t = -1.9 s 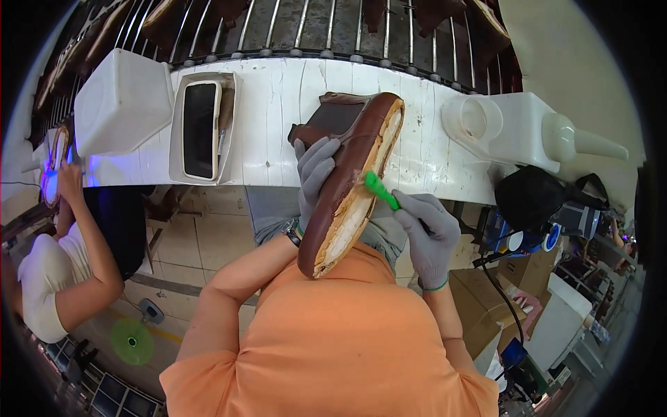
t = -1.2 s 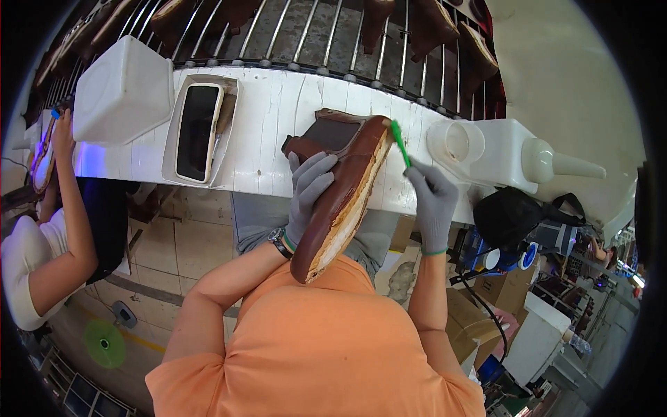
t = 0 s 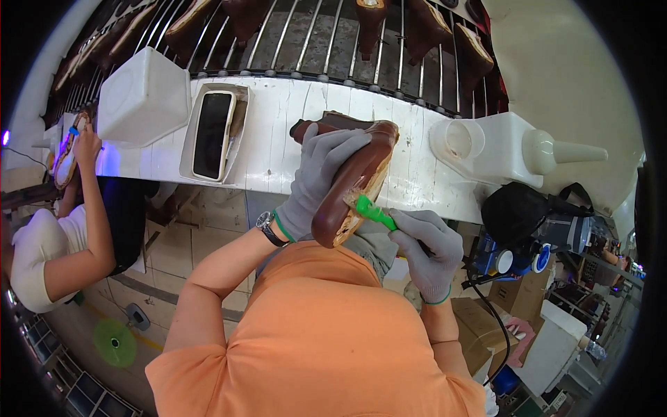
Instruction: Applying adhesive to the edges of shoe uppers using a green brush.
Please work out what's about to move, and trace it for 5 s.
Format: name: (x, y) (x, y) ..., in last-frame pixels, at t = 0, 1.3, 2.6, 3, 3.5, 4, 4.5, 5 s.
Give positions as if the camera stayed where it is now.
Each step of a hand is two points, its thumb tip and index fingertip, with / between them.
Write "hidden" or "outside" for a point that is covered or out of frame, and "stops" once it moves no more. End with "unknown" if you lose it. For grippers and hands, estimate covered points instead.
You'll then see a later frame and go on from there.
green brush: (376, 214) (451, 102) (456, 152) (471, 150) (392, 190) (374, 136) (372, 133) (386, 168)
brown leather boot upper: (352, 177) (396, 138) (344, 188) (354, 196) stops
left hand: (366, 175)/(367, 140) (361, 169)/(391, 140) (324, 145)/(357, 159) (339, 149)/(359, 162) stops
right hand: (391, 235)/(393, 213) (482, 143)/(487, 118) (461, 166)/(466, 167) (465, 171)/(457, 162) (414, 203)/(409, 185) (398, 150)/(396, 145) (397, 145)/(394, 139) (411, 178)/(406, 170)

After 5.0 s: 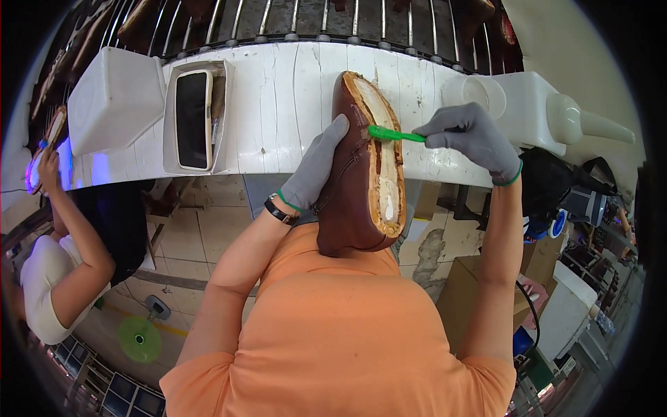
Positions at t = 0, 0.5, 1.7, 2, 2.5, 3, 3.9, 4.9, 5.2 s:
green brush: (396, 134) (393, 126) (421, 197) (398, 162) (410, 197) (402, 157) (414, 198) (400, 181) (374, 142)
brown leather boot upper: (362, 167) (363, 168) (362, 168) (363, 168) (364, 167) (363, 169) (361, 174) (350, 217) (350, 209)
left hand: (340, 118)/(365, 130) (342, 116)/(365, 127) (339, 119)/(363, 133) (342, 120)/(361, 127) (342, 116)/(366, 132) (344, 115)/(367, 131) (358, 106)/(379, 126) (404, 248)/(412, 223) (396, 248)/(408, 220)
right hand: (426, 145)/(419, 136) (426, 148)/(421, 139) (448, 209)/(441, 194) (429, 184)/(427, 171) (439, 198)/(433, 185) (438, 174)/(434, 163) (444, 195)/(434, 175) (431, 171)/(414, 151) (418, 151)/(405, 130)

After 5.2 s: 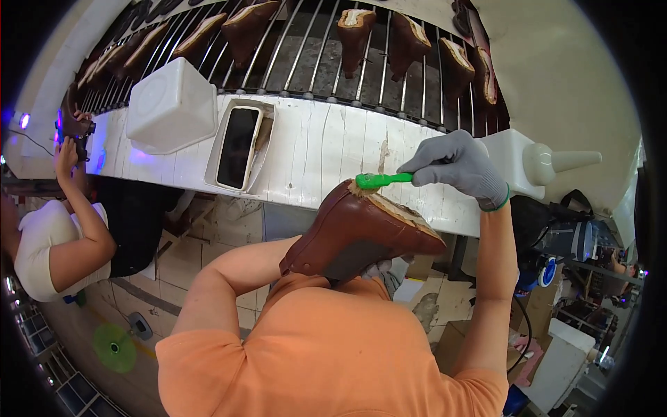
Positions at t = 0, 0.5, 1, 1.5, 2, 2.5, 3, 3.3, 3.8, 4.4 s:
green brush: (384, 179) (449, 193) (425, 188) (372, 158) (370, 163) (391, 210) (417, 186) (416, 184) (416, 186) (411, 189)
brown leather boot upper: (360, 235) (354, 222) (343, 154) (342, 148) (342, 146) (339, 140) (306, 110) (272, 92) (284, 30) (275, 29)
left hand: (395, 265)/(405, 249) (383, 205)/(404, 206) (345, 142)/(321, 100) (326, 206)/(322, 145) (323, 202)/(323, 141) (315, 196)/(312, 131) (294, 140)/(275, 115) (243, 114)/(243, 118) (283, 59)/(264, 60) (362, 15)/(361, 24)
right hand: (414, 186)/(405, 172) (457, 195)/(446, 184) (423, 196)/(409, 192) (388, 172)/(383, 168) (388, 178)/(383, 173) (402, 214)/(398, 213) (417, 200)/(403, 195) (418, 199)/(402, 194) (418, 199)/(404, 194) (415, 203)/(398, 199)

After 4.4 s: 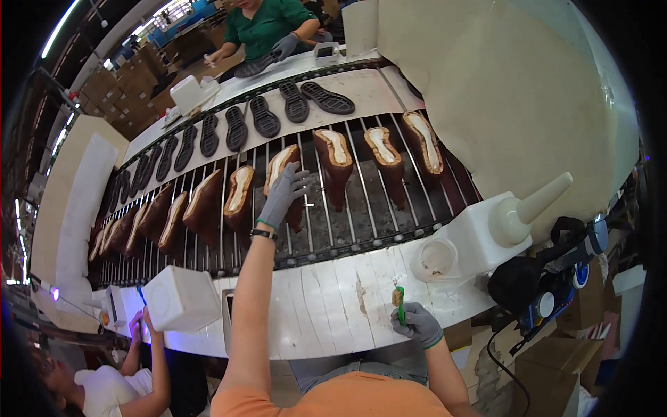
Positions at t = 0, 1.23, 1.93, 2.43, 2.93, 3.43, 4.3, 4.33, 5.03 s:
green brush: (399, 305) (414, 282) (439, 261) (449, 271) (382, 345) (365, 344) (376, 277) (376, 281) (357, 364)
brown leather boot upper: (333, 162) (283, 251) (301, 334) (320, 343) (339, 344) stops
left hand: (289, 164)/(298, 165) (262, 253)/(255, 235) (326, 339)/(303, 322) (349, 353)/(328, 324) (356, 349)/(325, 340) (357, 343)/(325, 346) (356, 340)/(330, 343) (356, 339)/(330, 343) (355, 342)/(327, 338)
right hand: (406, 317)/(391, 318) (413, 304)/(406, 292) (452, 273)/(454, 275) (456, 278)/(449, 276) (398, 352)/(391, 338) (382, 356)/(378, 343) (394, 291)/(392, 282) (394, 296)/(392, 288) (384, 369)/(371, 360)

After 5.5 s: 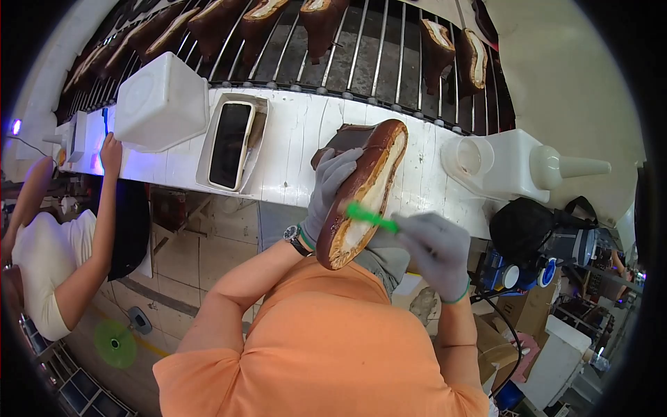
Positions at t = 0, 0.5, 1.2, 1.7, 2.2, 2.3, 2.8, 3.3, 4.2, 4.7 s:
green brush: (372, 218) (352, 255) (389, 244) (421, 156) (406, 160) (410, 179) (468, 168) (473, 174) (410, 188) (398, 152)
brown leather boot upper: (361, 190) (361, 188) (370, 218) (395, 169) (389, 152) (388, 142) (362, 209) (372, 215) (379, 218) (381, 216)
left hand: (370, 194)/(351, 166) (383, 207)/(350, 164) (370, 251)/(403, 187) (361, 214)/(399, 178) (361, 181)/(394, 150) (365, 168)/(385, 140) (349, 167)/(377, 181) (362, 169)/(378, 182) (371, 176)/(380, 188) (374, 175)/(383, 186)
right hand: (402, 237)/(398, 217) (387, 258)/(382, 241) (414, 260)/(418, 238) (461, 187)/(464, 164) (454, 182)/(453, 159) (461, 193)/(460, 176) (472, 184)/(474, 188) (475, 187)/(466, 178) (428, 203)/(426, 192) (417, 166)/(417, 161)

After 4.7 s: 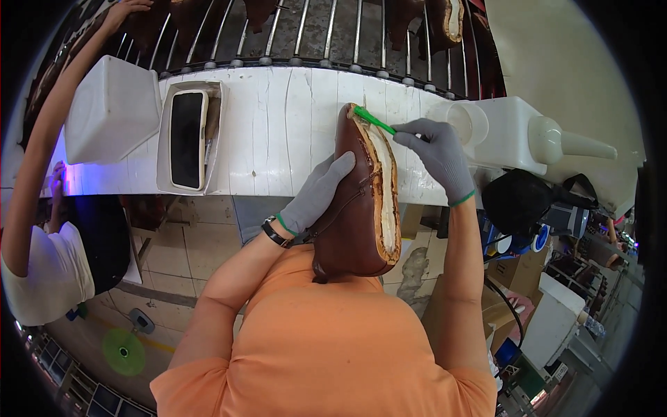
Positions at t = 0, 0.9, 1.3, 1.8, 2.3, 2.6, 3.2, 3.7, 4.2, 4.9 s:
green brush: (375, 122) (396, 181) (392, 185) (393, 196) (392, 183) (399, 240) (400, 243) (386, 220) (368, 186) (426, 194)
brown leather boot upper: (361, 196) (358, 196) (358, 196) (358, 197) (359, 197) (358, 199) (352, 216) (343, 249) (345, 236) (335, 231)
left hand: (348, 153)/(361, 161) (347, 153)/(360, 163) (344, 154)/(358, 159) (345, 156)/(358, 160) (345, 156)/(360, 161) (346, 154)/(360, 162) (363, 156)/(385, 168) (393, 251)/(401, 227) (366, 243)/(377, 253) (371, 230)/(381, 233)
right hand: (398, 138)/(398, 131) (419, 191)/(413, 180) (416, 198)/(411, 187) (422, 204)/(417, 192) (420, 207)/(415, 191) (428, 239)/(419, 223) (430, 238)/(415, 216) (416, 212)/(396, 192) (407, 192)/(395, 172) (438, 198)/(424, 180)

